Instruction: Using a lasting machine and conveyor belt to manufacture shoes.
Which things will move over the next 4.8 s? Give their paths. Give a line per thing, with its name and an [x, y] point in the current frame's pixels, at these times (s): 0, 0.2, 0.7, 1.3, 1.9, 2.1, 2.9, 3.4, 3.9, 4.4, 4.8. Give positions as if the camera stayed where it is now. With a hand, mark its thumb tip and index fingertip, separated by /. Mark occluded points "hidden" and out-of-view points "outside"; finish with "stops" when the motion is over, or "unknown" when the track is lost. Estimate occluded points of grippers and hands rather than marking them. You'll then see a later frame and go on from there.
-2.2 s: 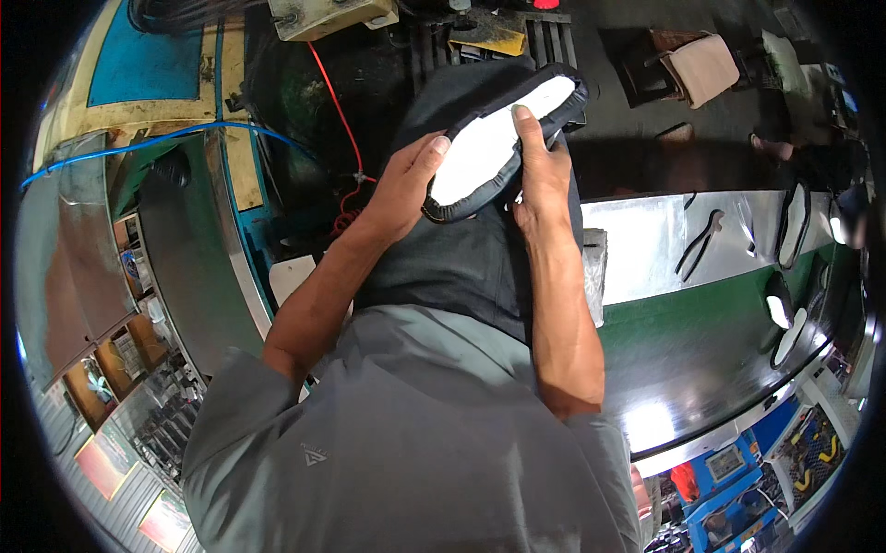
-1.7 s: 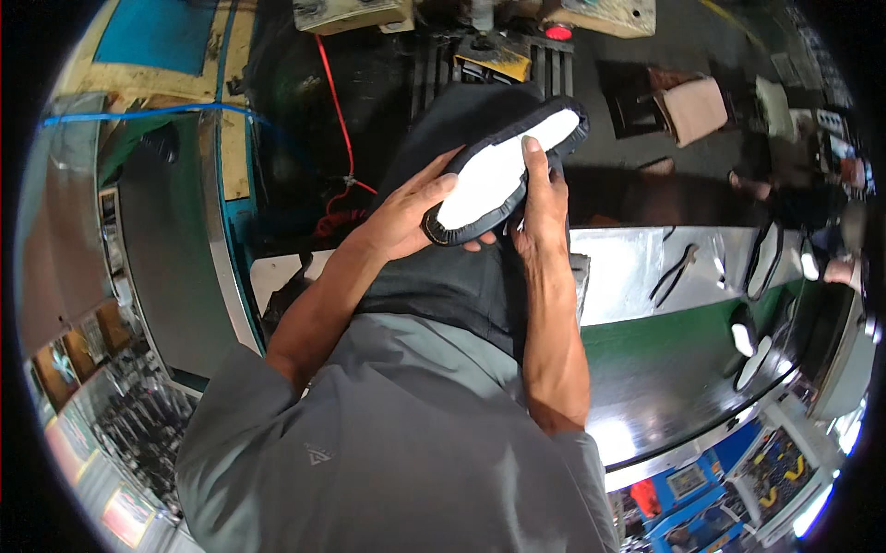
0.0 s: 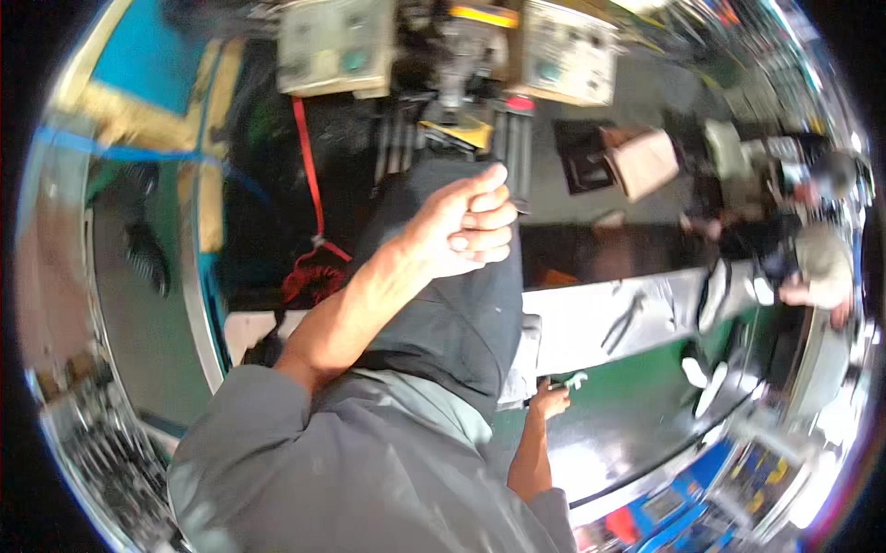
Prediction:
silver lasting pliers: [565, 383] [569, 381] [586, 317] hidden hidden hidden [584, 317] stops
left hand: [489, 167]/[467, 210] [566, 194]/[574, 217] [579, 218]/[604, 228] [537, 198]/[594, 234] [501, 190]/[571, 221] [494, 174]/[573, 218] [508, 177]/[551, 187] [546, 205]/[556, 199] [518, 233]/[504, 238] [563, 299]/[546, 300] [598, 268]/[606, 260]
right hand: [550, 383]/[566, 389] [563, 381]/[564, 386] [574, 333]/[590, 329] [628, 228]/[598, 224] [613, 218]/[583, 212] [618, 223]/[590, 226] [450, 247]/[522, 181] [579, 269]/[556, 199] [534, 279]/[524, 253] [564, 315]/[552, 298] [639, 360]/[636, 357]

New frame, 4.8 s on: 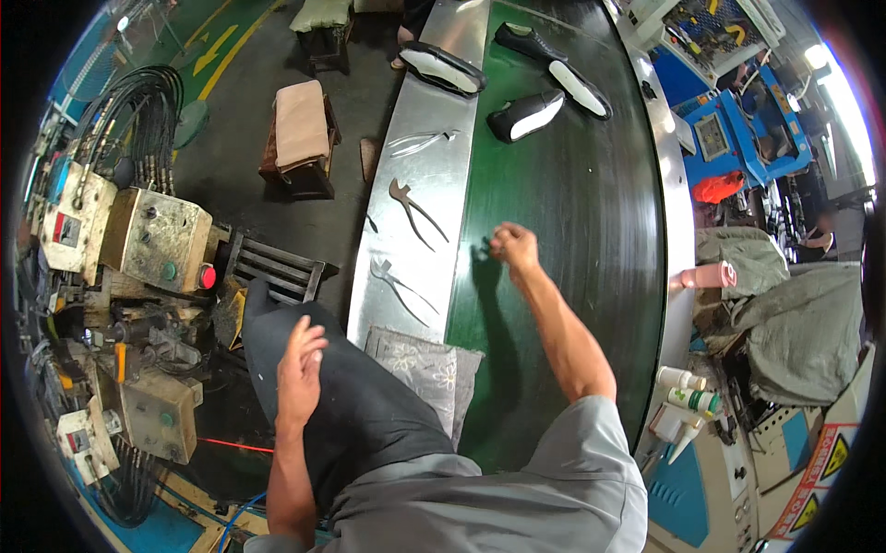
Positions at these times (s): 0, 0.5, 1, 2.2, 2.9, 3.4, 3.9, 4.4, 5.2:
black shoe with white insole: [526, 116] [521, 104] [527, 143] [503, 336] [265, 495] [275, 530] [258, 531] [250, 526] [216, 539]
left hand: [310, 350]/[308, 333] [248, 430]/[246, 422] [253, 384]/[252, 373] [314, 388]/[310, 370] [282, 451]/[260, 420] [298, 488]/[283, 457] [241, 453]/[233, 430] [246, 455]/[229, 429] [237, 506]/[208, 472]
right hand: [490, 228]/[490, 225] [505, 126]/[519, 134] [531, 192]/[544, 198] [490, 325]/[523, 304] [307, 428]/[309, 390] [323, 452]/[331, 437] [270, 467]/[252, 421] [264, 457]/[245, 413] [317, 484]/[285, 437]

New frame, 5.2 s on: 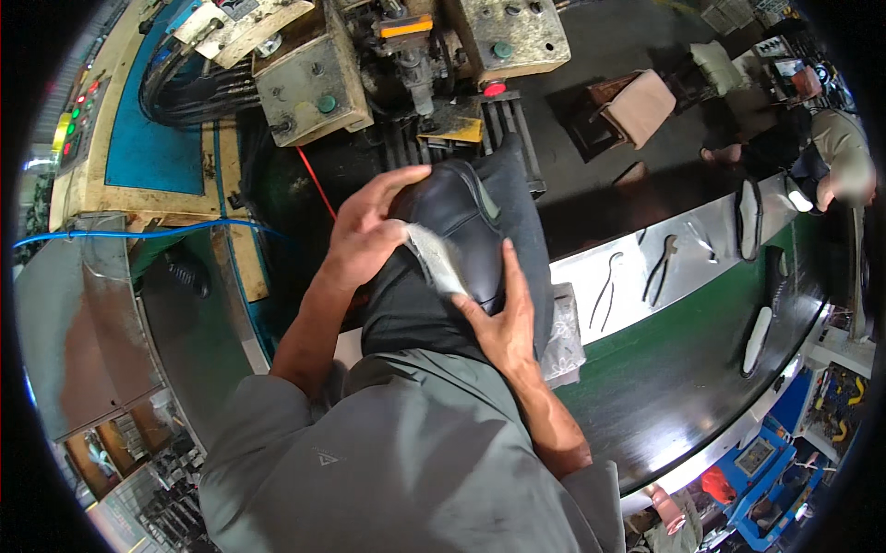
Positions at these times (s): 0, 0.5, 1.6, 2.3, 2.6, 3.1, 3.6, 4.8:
black shoe with white insole: [454, 238] [489, 224] [508, 258] [432, 96] outside outside outside outside
left hand: [416, 227]/[428, 166] [469, 254]/[472, 216] [498, 185]/[504, 180] [421, 151]/[412, 128] [416, 147]/[410, 126] [407, 153]/[405, 135] [413, 158]/[412, 141] [408, 163]/[409, 146]
right hand: [461, 299]/[507, 243] [512, 262]/[534, 232] [495, 336]/[491, 303] [424, 204]/[416, 145] [363, 37]/outside [362, 42]/outside [359, 22]/outside [428, 98]/[436, 58]

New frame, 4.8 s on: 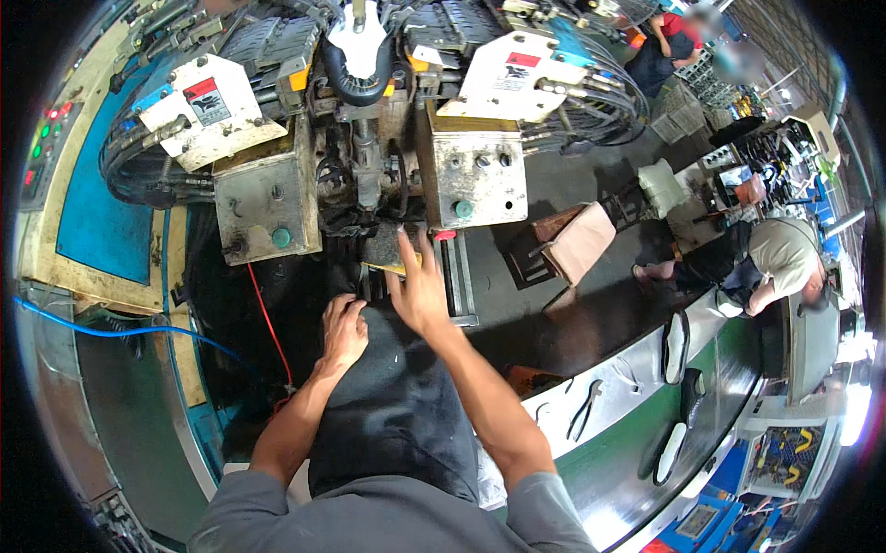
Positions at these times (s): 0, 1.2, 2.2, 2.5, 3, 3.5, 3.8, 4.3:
silver lasting pliers: [540, 413] [540, 413] [540, 413] [540, 413] [540, 413] [540, 413] [535, 422] [526, 437]
left hand: [356, 321]/[358, 303] [350, 325]/[347, 311] [356, 315]/[355, 304] [362, 314]/[358, 302] [357, 297]/[354, 289] [359, 295]/[355, 285] [370, 321]/[370, 308] [295, 165]/[305, 165]
right hand: [385, 273]/[399, 230] [398, 335]/[419, 315] [401, 327]/[420, 314] [407, 326]/[425, 315] [437, 335]/[451, 320] [513, 435]/[530, 428] [527, 447]/[543, 439] [534, 445]/[522, 440]

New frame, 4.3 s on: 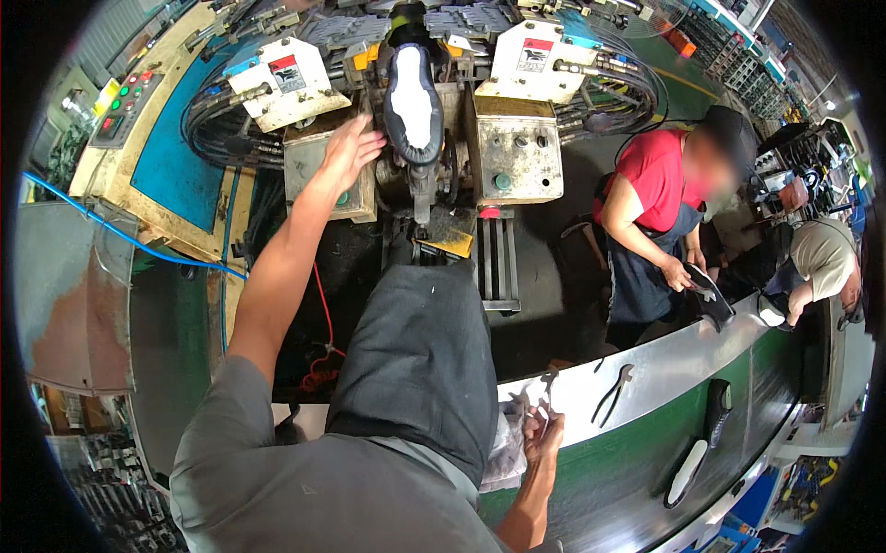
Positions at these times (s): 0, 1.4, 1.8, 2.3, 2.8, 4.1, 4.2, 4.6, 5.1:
silver lasting pliers: [541, 395] [453, 358] [446, 334] [464, 336] [499, 341] [546, 399] stops
black shoe with white insole: [413, 100] [438, 321] [435, 325] [388, 328] [193, 317] hidden hidden hidden hidden
black shoe with white insole: [685, 473] [685, 473] [685, 473] [685, 473] [685, 473] [685, 473] [685, 473] [684, 458] [631, 469]
left hand: [361, 116]/[370, 121] [417, 329]/[423, 313] [432, 357]/[415, 308] [368, 355]/[375, 319] [218, 328]/[197, 317] [418, 250]/[426, 249] [390, 248]/[396, 247] [324, 263]/[330, 267] [421, 244]/[428, 244]
right hand: [548, 408]/[539, 403] [459, 391]/[473, 382] [467, 357]/[470, 345] [457, 365]/[462, 352] [483, 363]/[487, 358] [617, 503]/[624, 514] [635, 501]/[644, 512] [658, 465]/[671, 477] [594, 466]/[611, 484]

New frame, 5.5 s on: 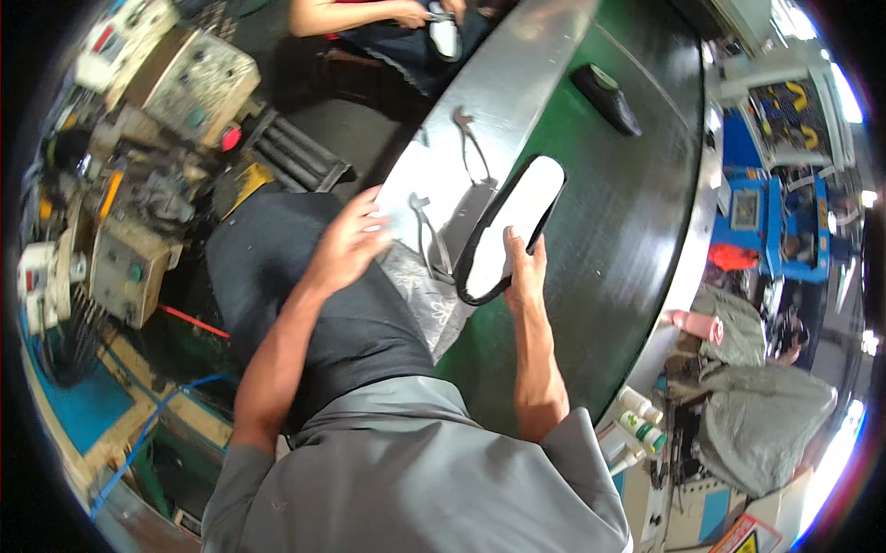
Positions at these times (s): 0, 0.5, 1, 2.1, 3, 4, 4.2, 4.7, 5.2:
black shoe with white insole: [511, 229] [249, 328] [239, 355] [222, 374] [209, 374] [182, 389] [186, 382] [221, 317] [245, 310]
left hand: [384, 231]/[378, 193] [242, 311]/[251, 299] [219, 313]/[220, 295] [214, 321]/[208, 283] [209, 357]/[183, 315] [220, 386]/[185, 341] [228, 381]/[189, 334] [248, 317]/[247, 291] [234, 262]/[219, 245]
right hand: [515, 234]/[523, 222] [305, 280]/[307, 266] [291, 315]/[303, 289] [237, 336]/[233, 271] [290, 374]/[288, 305] [294, 323]/[250, 299] [291, 318]/[254, 293] [265, 310]/[274, 260] [333, 338]/[285, 331]

